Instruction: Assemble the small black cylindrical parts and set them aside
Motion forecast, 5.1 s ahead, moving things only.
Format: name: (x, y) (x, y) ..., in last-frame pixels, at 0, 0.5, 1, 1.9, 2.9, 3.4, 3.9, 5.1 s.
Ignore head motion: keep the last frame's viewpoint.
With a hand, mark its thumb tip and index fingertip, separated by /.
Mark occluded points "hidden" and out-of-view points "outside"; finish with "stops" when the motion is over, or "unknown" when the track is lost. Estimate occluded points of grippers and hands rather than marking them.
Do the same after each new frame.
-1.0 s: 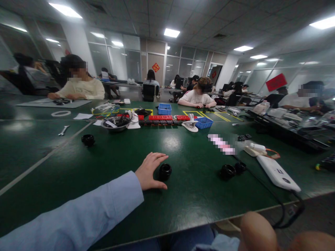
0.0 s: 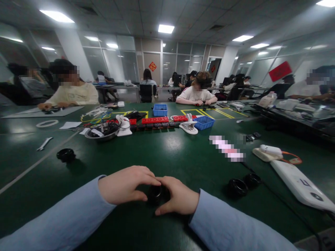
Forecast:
left hand: (148, 200)/(164, 188) (159, 197)/(153, 188) (164, 200)/(157, 183) (156, 206)/(160, 189) (166, 197)/(169, 188) (156, 199)/(170, 196) (165, 196)/(154, 189) (155, 198)/(172, 196)
right hand: (156, 218)/(151, 182) (152, 208)/(159, 191) (152, 206)/(157, 188) (154, 215)/(154, 190) (152, 213)/(154, 186) (153, 213)/(155, 187) (153, 212)/(159, 191) (153, 214)/(157, 191)

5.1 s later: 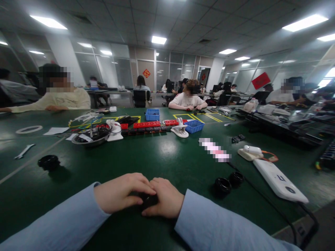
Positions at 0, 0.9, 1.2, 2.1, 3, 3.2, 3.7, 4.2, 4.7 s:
left hand: (142, 200)/(159, 196) (159, 193)/(143, 190) (143, 201)/(157, 188) (152, 198)/(141, 191) (138, 200)/(156, 194) (140, 200)/(155, 194) (145, 202)/(145, 193) (156, 195)/(142, 188) (135, 200)/(158, 190)

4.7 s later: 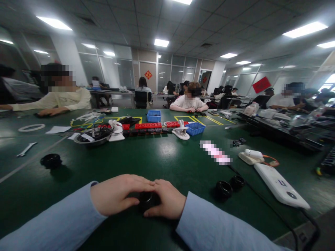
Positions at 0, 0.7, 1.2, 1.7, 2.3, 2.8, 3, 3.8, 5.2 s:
black cylindrical part: (149, 199) (150, 198) (150, 196) (150, 200) (152, 202) (150, 196) (150, 194) (148, 207) (148, 208)
left hand: (138, 201)/(160, 191) (144, 206)/(150, 194) (155, 200)/(143, 191) (142, 206)/(156, 194) (144, 208)/(152, 200) (150, 202)/(143, 194) (154, 196)/(141, 190) (136, 218)/(154, 206) (136, 217)/(155, 209)

